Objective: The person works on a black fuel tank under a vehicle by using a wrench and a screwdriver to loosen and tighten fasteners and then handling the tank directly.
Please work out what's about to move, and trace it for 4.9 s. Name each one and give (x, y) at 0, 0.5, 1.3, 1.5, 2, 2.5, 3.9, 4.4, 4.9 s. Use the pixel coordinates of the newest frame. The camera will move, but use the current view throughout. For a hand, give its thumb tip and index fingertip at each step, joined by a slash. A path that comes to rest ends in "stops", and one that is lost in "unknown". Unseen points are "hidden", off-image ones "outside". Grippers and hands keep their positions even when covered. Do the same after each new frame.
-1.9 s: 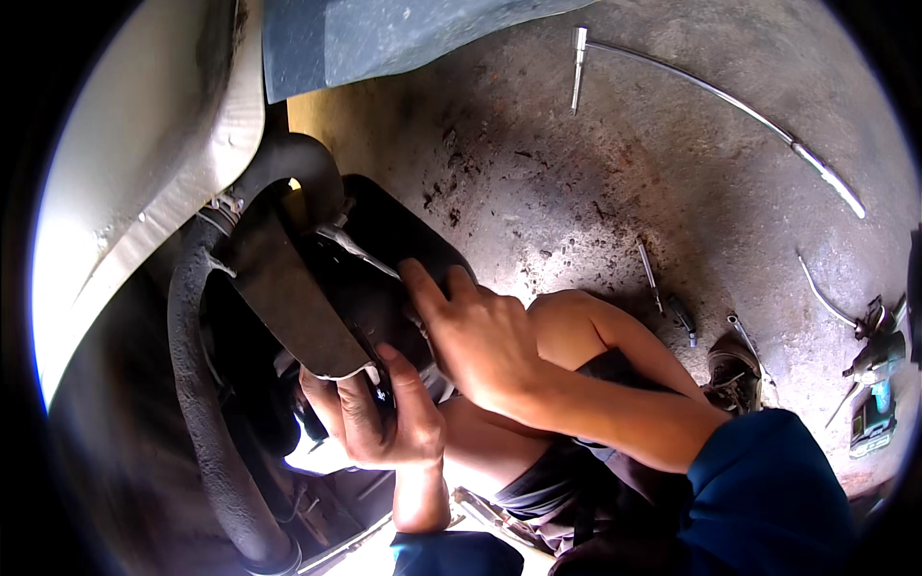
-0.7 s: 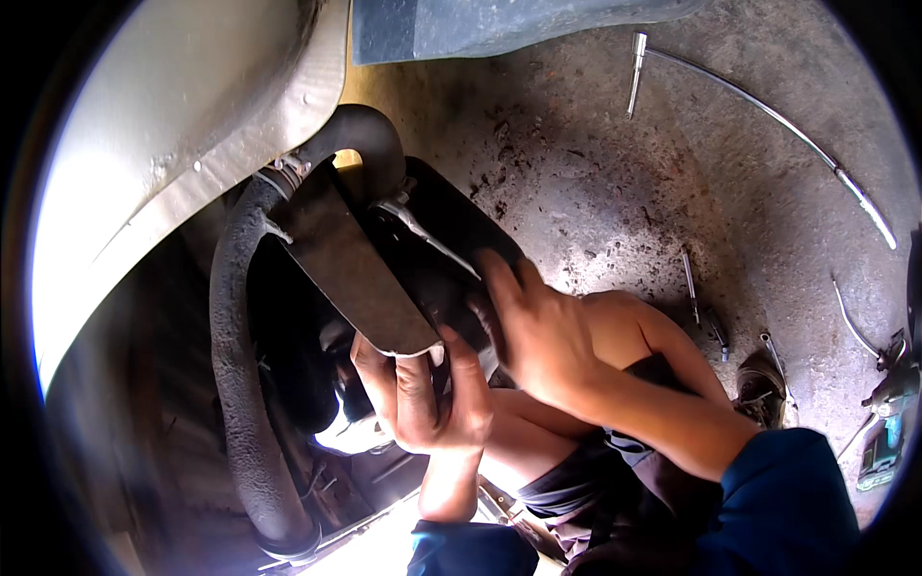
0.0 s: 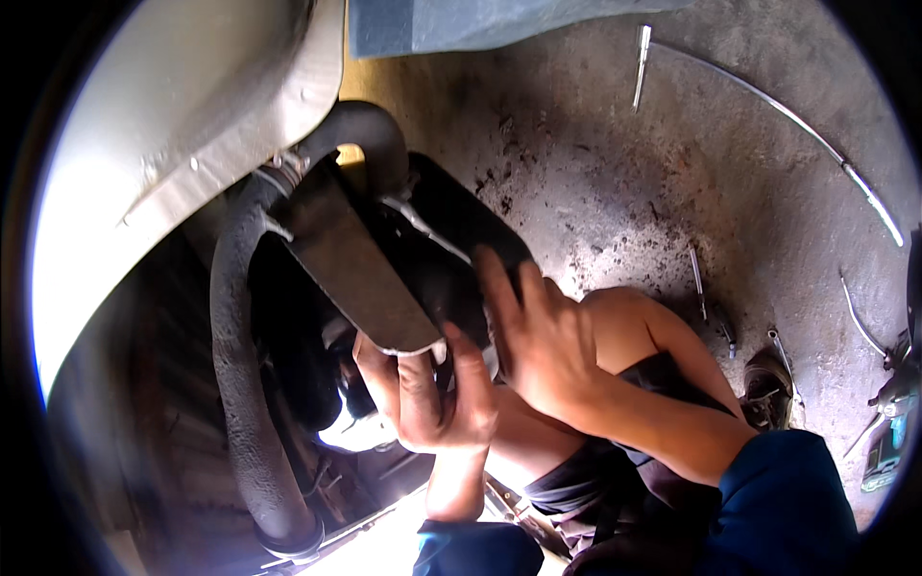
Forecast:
chrome ratchet wrench with black handle: (464, 256) (437, 190) (465, 230) (467, 237) (477, 215) (490, 147) (446, 201) (401, 195) (428, 206)
left hand: (440, 331)/(407, 295) (437, 338)/(399, 301) (435, 339)/(401, 299) (432, 337)/(395, 295) (437, 330)/(390, 305) (436, 333)/(381, 302) (427, 337)/(369, 300) (435, 335)/(387, 301) (435, 340)/(399, 300)
right hand: (517, 299)/(498, 243) (503, 225)/(469, 190) (512, 262)/(493, 215) (504, 291)/(498, 246) (508, 241)/(505, 214) (515, 172)/(515, 156) (504, 214)/(492, 184) (507, 193)/(495, 171) (503, 241)/(491, 213)

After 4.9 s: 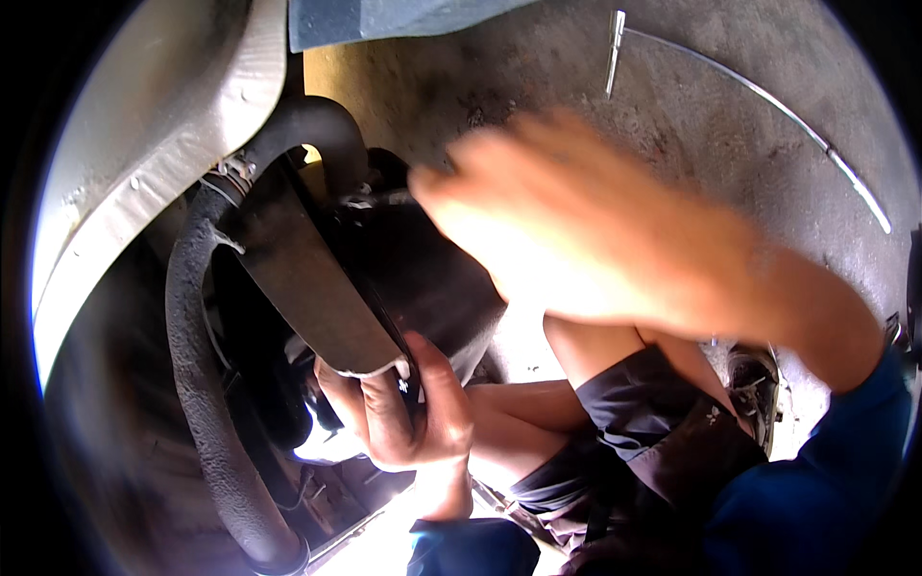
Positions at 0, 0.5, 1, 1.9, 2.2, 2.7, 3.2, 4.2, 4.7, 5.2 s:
chrome ratchet wrench with black handle: (403, 196) (446, 254) (450, 199) (472, 229) (462, 227) (446, 224) (419, 206) (399, 214) (409, 193) (693, 215)
left hand: (412, 337)/(373, 297) (419, 328)/(384, 292) (414, 334)/(374, 304) (421, 326)/(381, 296) (424, 333)/(387, 295) (425, 332)/(384, 298) (430, 332)/(391, 294) (445, 343)/(405, 305) (442, 341)/(411, 308) (410, 341)/(344, 309)
right hand: (482, 231)/(470, 202) (464, 281)/(480, 262) (473, 224)/(497, 214) (492, 278)/(491, 245) (469, 188)/(454, 172) (477, 252)/(489, 245) (469, 226)/(491, 208) (432, 212)/(447, 208) (420, 207)/(447, 172) (660, 209)/(669, 203)

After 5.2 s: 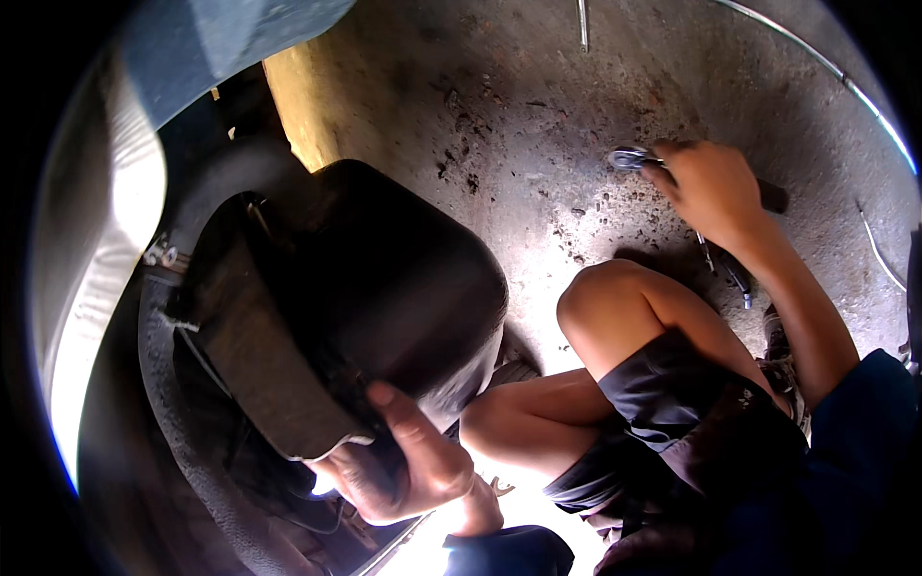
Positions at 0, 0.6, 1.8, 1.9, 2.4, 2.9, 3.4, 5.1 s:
chrome ratchet wrench with black handle: (691, 173) (730, 189) (730, 189) (730, 189) (730, 189) (730, 189) hidden hidden
left hand: (361, 394)/(282, 380) (368, 384)/(302, 366) (372, 388)/(320, 376) (372, 384)/(318, 374) (356, 388)/(315, 364) (384, 366)/(344, 356) (420, 459)/(386, 449) (454, 413)/(479, 393)
right hand: (655, 170)/(664, 161) (498, 183)/(512, 167) (257, 203)/(278, 168) (262, 202)/(284, 170) (261, 211)/(274, 172) (263, 202)/(257, 141) (285, 165)/(282, 111) (285, 149)/(286, 91)

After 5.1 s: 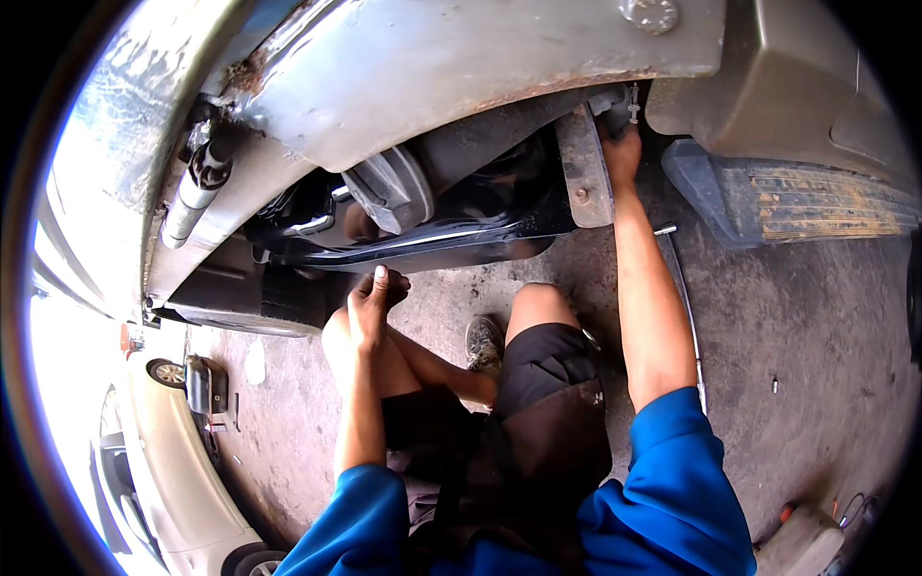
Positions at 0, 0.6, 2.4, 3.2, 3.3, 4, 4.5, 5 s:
left hand: (380, 268)/(398, 279) (352, 239)/(351, 270) (333, 201)/(325, 197) (387, 229)/(351, 183) (389, 228)/(355, 182) (377, 230)/(333, 182) (334, 262)/(356, 254) (347, 262)/(367, 243)
right hand: (587, 112)/(612, 105) (592, 115)/(612, 107) (645, 158)/(640, 126) (446, 340)/(449, 322) (435, 337)/(435, 319) (442, 288)/(444, 265) (369, 301)/(360, 286) (310, 357)/(312, 351)

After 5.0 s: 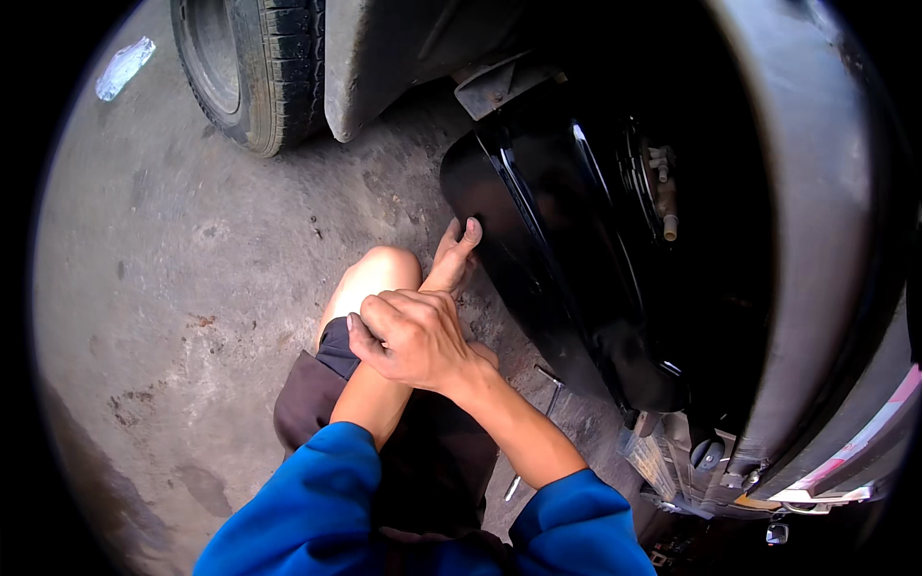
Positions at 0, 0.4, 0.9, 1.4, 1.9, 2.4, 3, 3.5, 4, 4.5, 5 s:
left hand: (470, 220)/(482, 216) (445, 231)/(458, 237) (457, 220)/(489, 215) (445, 202)/(445, 194) (492, 88)/(485, 88) (487, 84)/(476, 75) (490, 87)/(467, 71) (488, 85)/(468, 73) (486, 84)/(478, 67) (493, 86)/(476, 70) (496, 89)/(473, 76)
right hand: (362, 315)/(391, 323) (411, 230)/(422, 248) (530, 212)/(543, 249) (617, 327)/(611, 353) (587, 340)/(588, 357) (680, 344)/(682, 344) (712, 220)/(702, 214) (690, 199)/(687, 196) stops

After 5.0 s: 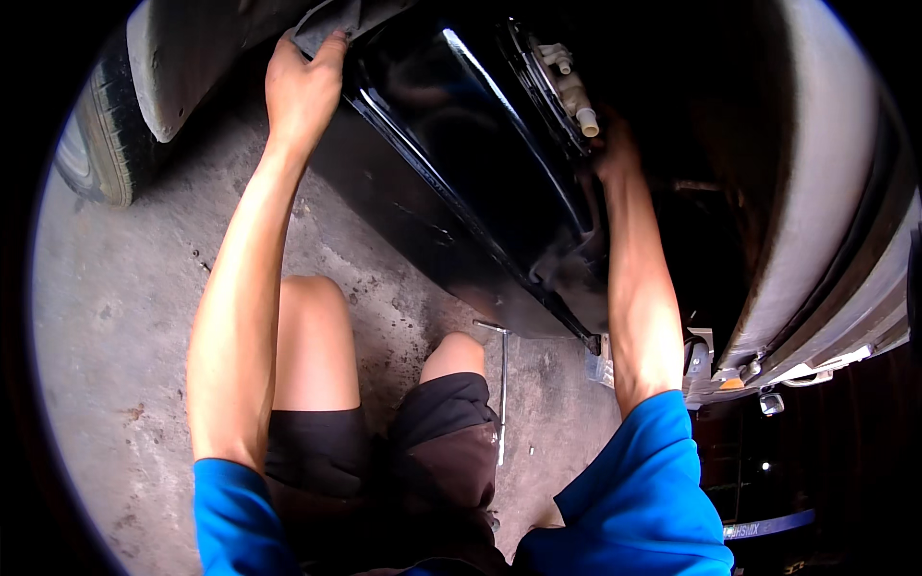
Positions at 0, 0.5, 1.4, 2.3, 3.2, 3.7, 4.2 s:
left hand: (341, 26)/(314, 26) (334, 28)/(309, 18) (334, 30)/(305, 23) stops
right hand: (597, 99)/(593, 102) (595, 101)/(590, 103) (589, 95)/(585, 109) (581, 84)/(594, 77) (568, 48)/(564, 39) (554, 49)/(545, 37) (546, 49)/(543, 39)

